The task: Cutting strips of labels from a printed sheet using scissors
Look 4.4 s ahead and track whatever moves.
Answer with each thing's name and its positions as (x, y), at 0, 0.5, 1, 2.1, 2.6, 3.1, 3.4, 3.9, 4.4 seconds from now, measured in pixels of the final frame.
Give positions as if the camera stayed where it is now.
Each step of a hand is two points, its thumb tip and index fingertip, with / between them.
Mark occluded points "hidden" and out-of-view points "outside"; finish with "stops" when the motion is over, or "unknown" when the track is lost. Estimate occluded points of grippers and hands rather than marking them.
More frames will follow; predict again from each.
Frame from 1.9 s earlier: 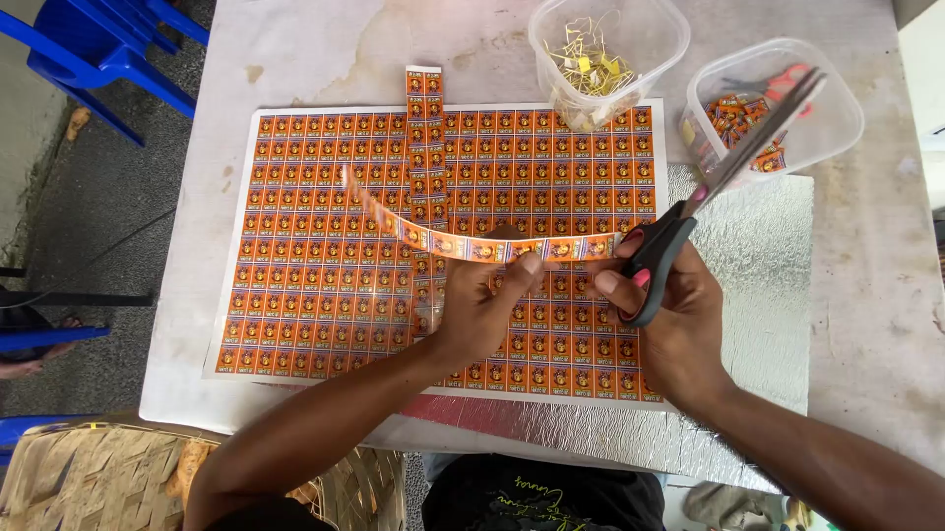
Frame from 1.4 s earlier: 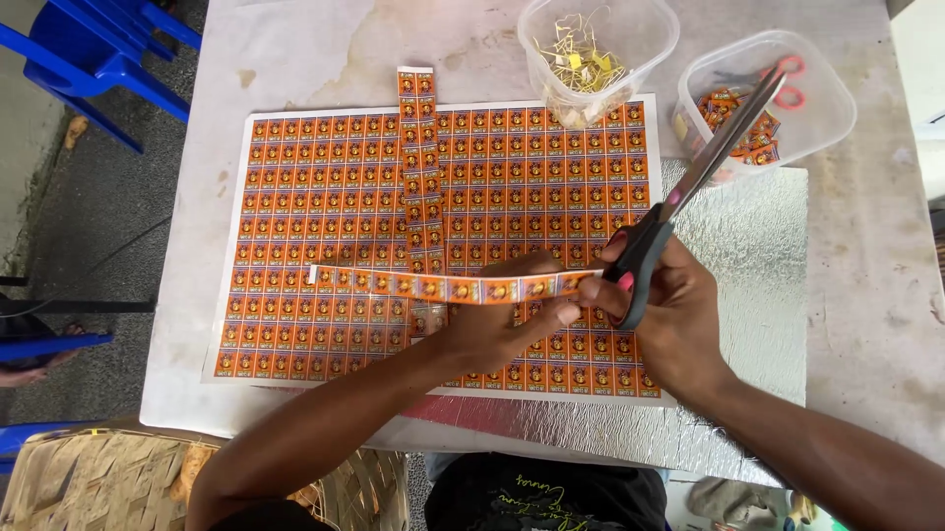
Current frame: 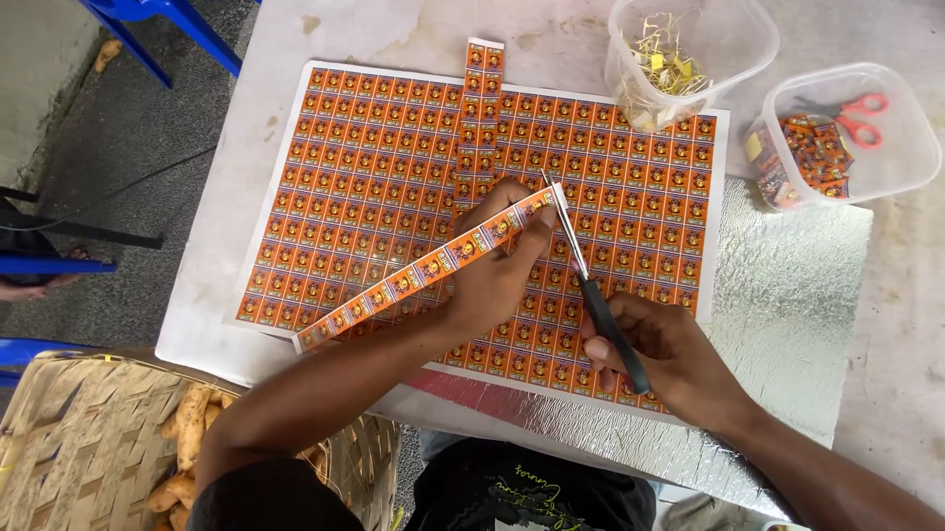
left hand: (545, 209)/(546, 227) (551, 219)/(547, 240) (554, 218)/(550, 240) (555, 220)/(547, 240) (557, 221)/(547, 240) (560, 225)/(552, 243) stops

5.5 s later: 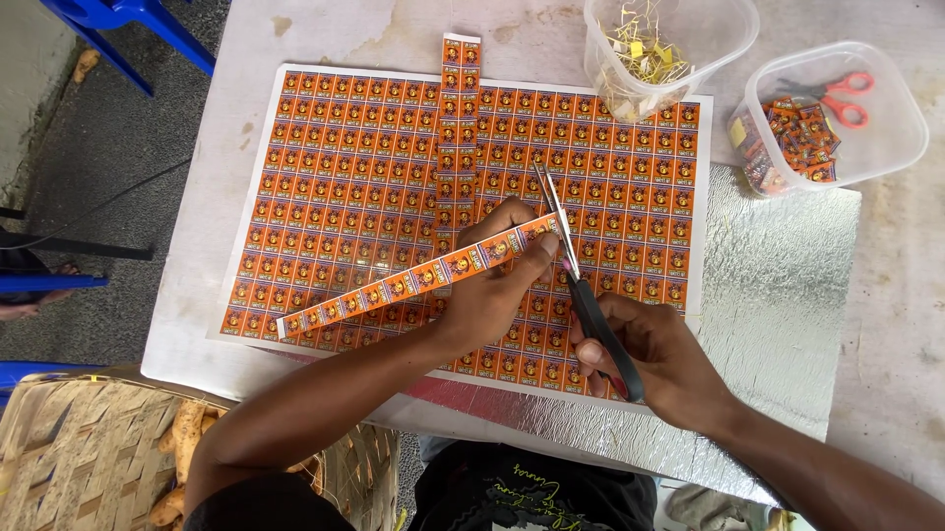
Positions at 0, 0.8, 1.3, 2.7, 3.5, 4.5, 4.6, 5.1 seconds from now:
single-row orange label strip: (424, 277) (429, 274) (425, 269) (468, 129) stops
large black-handled scissors: (574, 273) (578, 269) (623, 231) (608, 241) (573, 271) stops
left hand: (554, 236)/(544, 253) (560, 241)/(543, 257) (553, 235)/(563, 215) (524, 211)/(532, 208) (522, 214)/(527, 213) stops
right hand: (577, 353)/(574, 347) (580, 350)/(572, 346) (624, 309)/(599, 303) (600, 315)/(597, 306) (580, 346)/(582, 346) stops

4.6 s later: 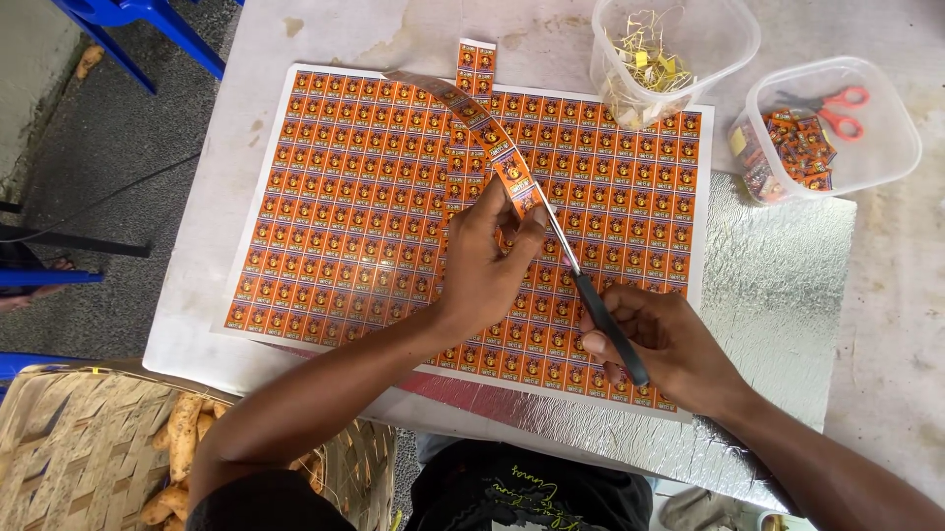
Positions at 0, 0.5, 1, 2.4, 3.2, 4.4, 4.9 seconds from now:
single-row orange label strip: (480, 124) (480, 125) (480, 125) (480, 126) (485, 129) (495, 143) (496, 141)
left hand: (534, 212)/(536, 213) (534, 211)/(539, 215) (536, 213)/(540, 217) (533, 215)/(540, 219) (526, 211)/(538, 213) (537, 221)/(547, 233) (538, 219)/(544, 235)

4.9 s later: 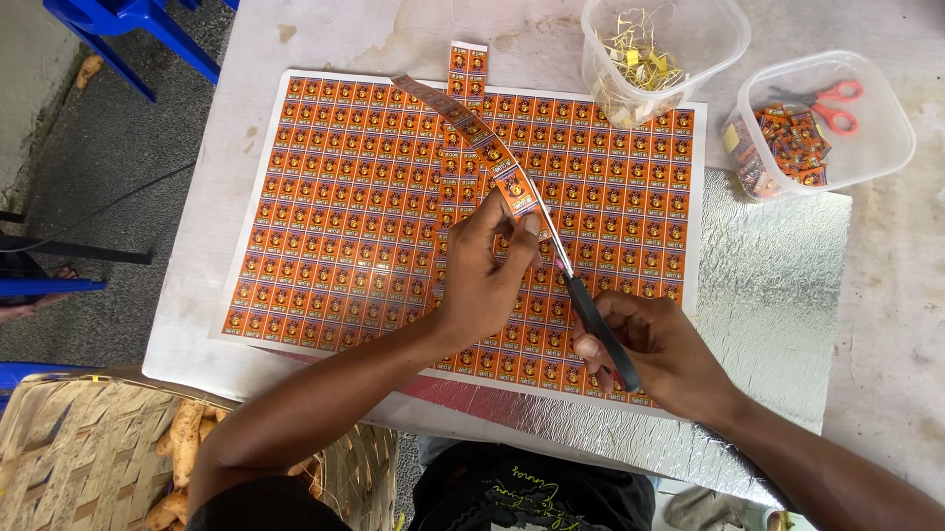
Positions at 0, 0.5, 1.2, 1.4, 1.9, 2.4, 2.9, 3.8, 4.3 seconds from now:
single-row orange label strip: (486, 143) (488, 144) (496, 144) (498, 146) (497, 149) (493, 151) (494, 151) (489, 151) (499, 161)
left hand: (529, 221)/(536, 236) (525, 218)/(529, 226) (531, 217)/(526, 237) (533, 218)/(527, 238) (533, 220)/(525, 241) (527, 222)/(522, 244) (526, 221)/(521, 244) (514, 212)/(516, 234) (530, 220)/(529, 244)

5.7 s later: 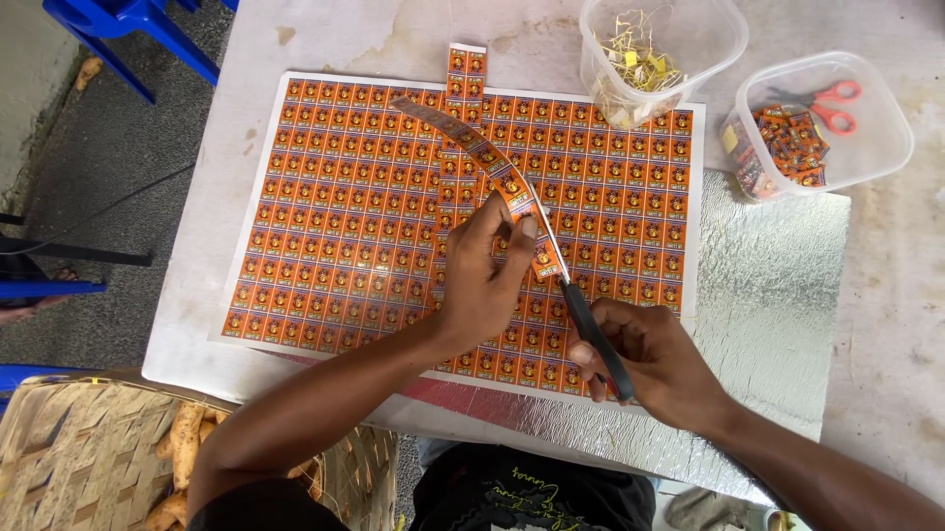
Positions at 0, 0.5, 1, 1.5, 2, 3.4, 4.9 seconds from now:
single-row orange label strip: (493, 165) (493, 165) (502, 166) (504, 164) (503, 160) (525, 159) (540, 141)
large black-handled scissors: (565, 280) (565, 280) (569, 279) (569, 277) (571, 278) (589, 272) (587, 269)
left hand: (528, 223)/(527, 247) (527, 221)/(529, 245) (534, 227)/(538, 246) (540, 225)/(540, 243) (548, 225)/(541, 238) (556, 216)/(564, 203) (566, 205)/(562, 219)
right hand: (572, 351)/(571, 361) (574, 352)/(573, 360) (573, 347)/(571, 355) (573, 349)/(580, 350) (570, 347)/(570, 343) (587, 335)/(582, 337) (581, 338)/(583, 340)

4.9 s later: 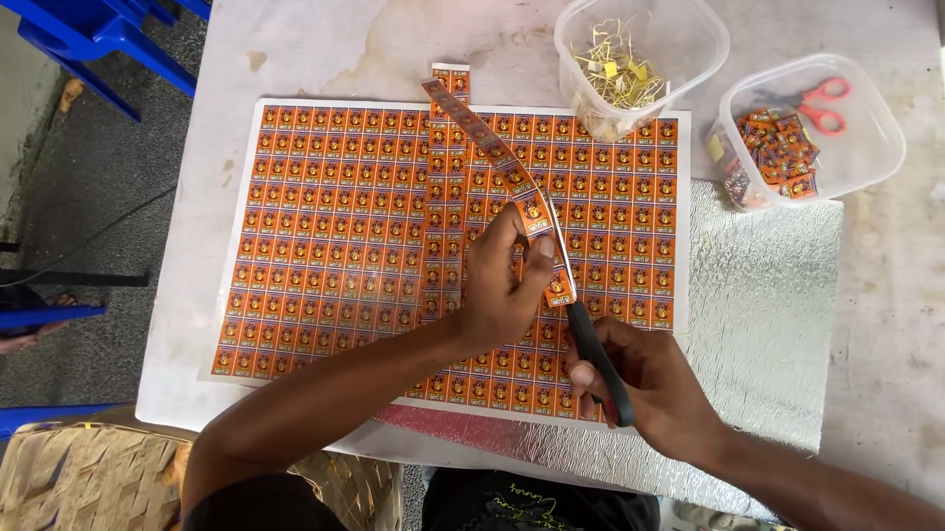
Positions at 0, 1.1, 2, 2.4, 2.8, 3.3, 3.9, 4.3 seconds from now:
single-row orange label strip: (515, 176) (516, 174) (516, 180) (524, 185) stops

